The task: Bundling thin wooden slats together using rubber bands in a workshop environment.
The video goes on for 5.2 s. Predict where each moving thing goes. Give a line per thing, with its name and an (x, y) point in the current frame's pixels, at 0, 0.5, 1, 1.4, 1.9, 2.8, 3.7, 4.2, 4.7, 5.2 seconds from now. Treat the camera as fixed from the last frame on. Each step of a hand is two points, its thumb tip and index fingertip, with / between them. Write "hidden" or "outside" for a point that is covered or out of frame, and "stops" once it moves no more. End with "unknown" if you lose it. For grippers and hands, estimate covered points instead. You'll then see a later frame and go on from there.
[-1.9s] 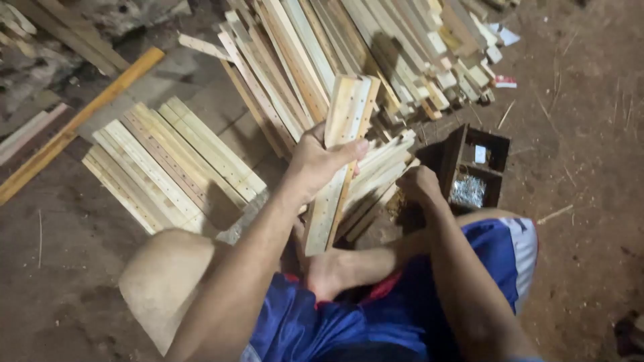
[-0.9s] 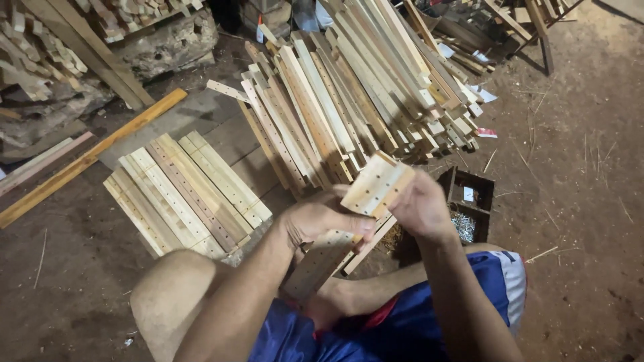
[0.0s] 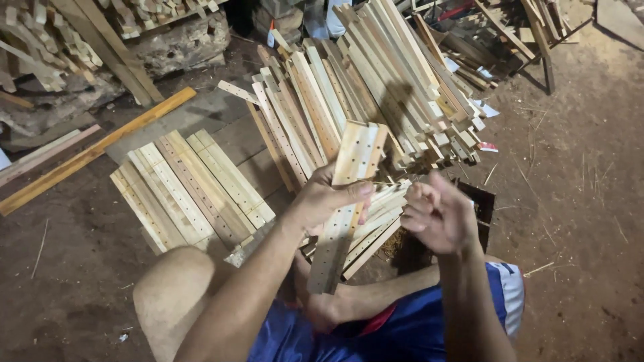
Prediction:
bundle of drilled wooden slats: (347, 203) (342, 209) (334, 189) (320, 198) (370, 221) (352, 191) (373, 202) (362, 203) (355, 204) (349, 207)
thin tan rubber band: (388, 182) (401, 193) (332, 149) hidden hidden (338, 250) (343, 257) (329, 261) (330, 265) (325, 272)
thin tan rubber band: hidden hidden hidden hidden hidden hidden (453, 217) (392, 190) (383, 192) (376, 192)
left hand: (371, 183)/(370, 174) (377, 213)/(373, 191) (353, 164)/(343, 155) (315, 132)/(304, 138) (356, 239)/(353, 232) (358, 161)/(363, 187) (391, 185)/(379, 204) (384, 185)/(373, 176) (388, 195)/(377, 211) (373, 192)/(370, 194)
right hand: (437, 173)/(419, 197) (418, 134)/(405, 176) (362, 206)/(364, 179) (320, 265)/(327, 256) (390, 210)/(386, 205) (393, 236)/(402, 239) (454, 218)/(453, 213) (390, 185)/(387, 188) (383, 176)/(379, 186) (370, 187)/(374, 203)

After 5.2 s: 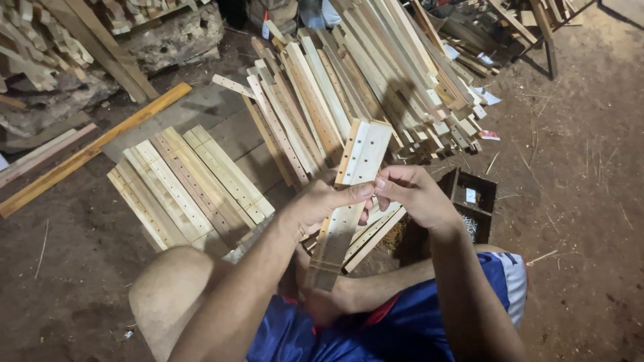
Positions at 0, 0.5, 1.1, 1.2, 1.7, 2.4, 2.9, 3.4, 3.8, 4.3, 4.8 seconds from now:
bundle of drilled wooden slats: (348, 201) (348, 209) (350, 205) (343, 205) (357, 200) (334, 198) (340, 210) (306, 190) (306, 189) (273, 169) (227, 167)
thin tan rubber band: (375, 185) (383, 188) (390, 164) (377, 181) (390, 171) (351, 171) (351, 168) (315, 152) (290, 141) (253, 135) (205, 143)
left hand: (372, 186)/(369, 188) (372, 216)/(369, 226) (383, 199)/(366, 192) (371, 172)/(366, 170) (371, 208)/(369, 189) (362, 189)/(359, 172) (373, 171)/(360, 196) (295, 126)/(312, 138) (290, 126)/(309, 138) (279, 150)/(268, 160) (217, 180)/(214, 173)
right hand: (368, 180)/(373, 197) (382, 161)/(362, 177) (410, 175)/(395, 177) (399, 191)/(387, 198) (428, 149)/(428, 163) (414, 153)/(396, 158) (375, 138)/(376, 110) (319, 260)/(314, 212) (314, 252)/(317, 244) (289, 232)/(301, 203) (241, 202)/(259, 191)

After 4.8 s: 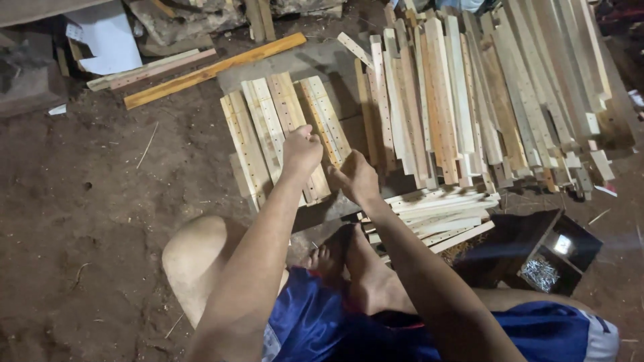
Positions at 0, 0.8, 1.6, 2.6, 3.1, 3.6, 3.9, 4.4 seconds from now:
light tan drilled slat: hidden hidden hidden (480, 153) (479, 173) (469, 172) (473, 170) (446, 181)
left hand: (313, 138)/(311, 130) (320, 132)/(318, 129) (472, 122)/(472, 130) (487, 149)/(491, 149) (500, 173)/(486, 152) (469, 158)/(475, 155) (470, 157)/(476, 148) (456, 134)/(464, 138)
right hand: (327, 167)/(345, 163) (326, 166)/(339, 166) (539, 159)/(533, 171) (437, 237)/(431, 239) (452, 224)/(444, 208) (459, 216)/(448, 223) (555, 161)/(548, 182) (420, 234)/(430, 236)

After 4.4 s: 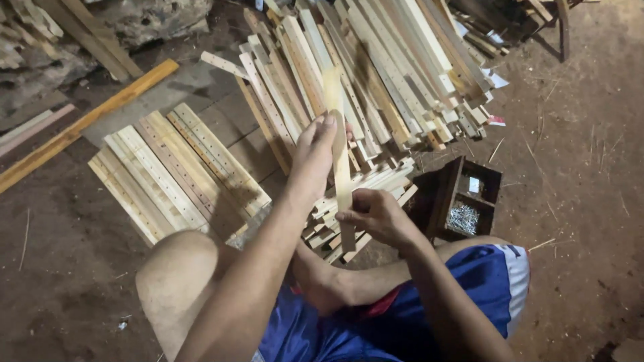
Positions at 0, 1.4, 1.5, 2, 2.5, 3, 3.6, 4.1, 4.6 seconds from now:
light tan drilled slat: (340, 161) (340, 190) (340, 190) (340, 190) hidden hidden hidden hidden hidden
whitish drilled slat: (327, 65) (327, 65) (335, 87) (348, 116) (291, 122) (268, 124) (270, 121) (282, 122) (270, 123)
pinkish drilled slat: hidden hidden hidden hidden hidden hidden (358, 88) (355, 87) (361, 157)
left hand: (329, 115)/(341, 116) (309, 115)/(311, 113) (325, 122)/(320, 118) (341, 129)/(337, 123) (304, 115)/(302, 114) (273, 107)/(281, 117) (268, 105)/(288, 115) (289, 108)/(301, 118) (270, 107)/(285, 119)
right hand: (336, 218)/(347, 215) (363, 158)/(369, 165) (366, 154)/(375, 164) (387, 169)/(379, 177) (336, 196)/(332, 214) (344, 118)/(351, 114) (350, 95)/(363, 97) (365, 100)/(368, 114) (337, 184)/(337, 184)

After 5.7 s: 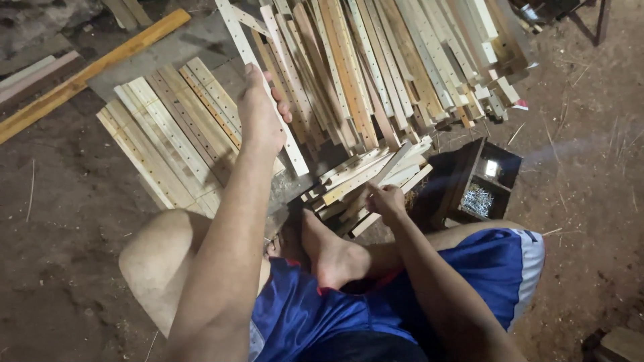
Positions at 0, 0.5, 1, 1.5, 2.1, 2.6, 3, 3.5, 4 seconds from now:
whitish drilled slat: (262, 83) (265, 85) (267, 88) (264, 84) (264, 84) (283, 89) (266, 90) (253, 86) (225, 83)
pinkish drilled slat: (377, 181) (375, 187) (380, 194) (382, 195) hidden hidden hidden hidden hidden
orange-tinted drilled slat: (348, 75) (348, 75) (348, 75) (348, 75) (337, 67) (355, 90) (317, 145) (318, 190) (321, 206)
left hand: (247, 66)/(268, 75) (250, 67)/(272, 75) (252, 70)/(274, 82) (250, 66)/(270, 80) (250, 65)/(271, 77) (275, 69)/(295, 86) (255, 71)/(275, 86) (232, 61)/(260, 70) (194, 54)/(227, 60)
right hand: (370, 183)/(373, 194) (364, 185)/(379, 194) (378, 194)/(369, 195) (360, 199)/(366, 217) (357, 141)/(375, 133) (363, 169)/(347, 159) (351, 211)/(340, 204) (346, 223)/(349, 233) (345, 152)/(345, 150)

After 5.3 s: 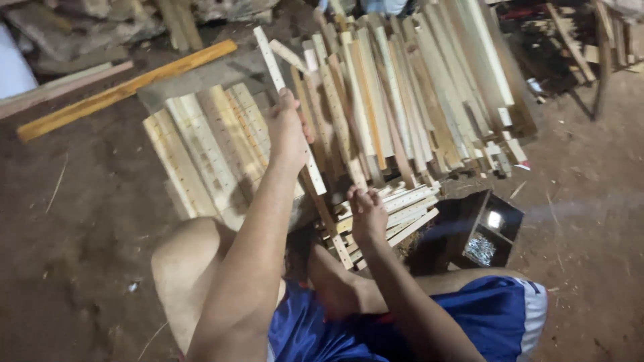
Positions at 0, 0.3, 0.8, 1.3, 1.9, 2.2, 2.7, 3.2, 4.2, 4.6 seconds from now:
whitish drilled slat: (290, 111) (307, 108) (379, 105) (384, 131) (383, 134) (386, 133) (406, 137) (423, 143) (375, 141) (359, 137)
beige drilled slat: (342, 129) (345, 154) (325, 153) stops
pale cream wooden slat: hidden hidden hidden (494, 74) (487, 80) (486, 82) (538, 92) (481, 144) (384, 138) (370, 136)
left hand: (282, 91)/(296, 106) (300, 87)/(314, 104) (378, 74)/(389, 94) (388, 102)/(394, 120) (392, 112)/(389, 127) (391, 115)/(383, 128) (405, 108)/(417, 125) (431, 120)/(436, 135) (387, 120)/(372, 134) (375, 106)/(365, 122)
right hand: (360, 190)/(368, 189) (351, 197)/(357, 195) (344, 195)/(349, 191) (499, 87)/(523, 87) (450, 127)/(484, 107) (471, 112)/(487, 105) (541, 108)/(519, 120) (471, 166)/(450, 156) (418, 157)/(424, 167) (461, 96)/(477, 97)

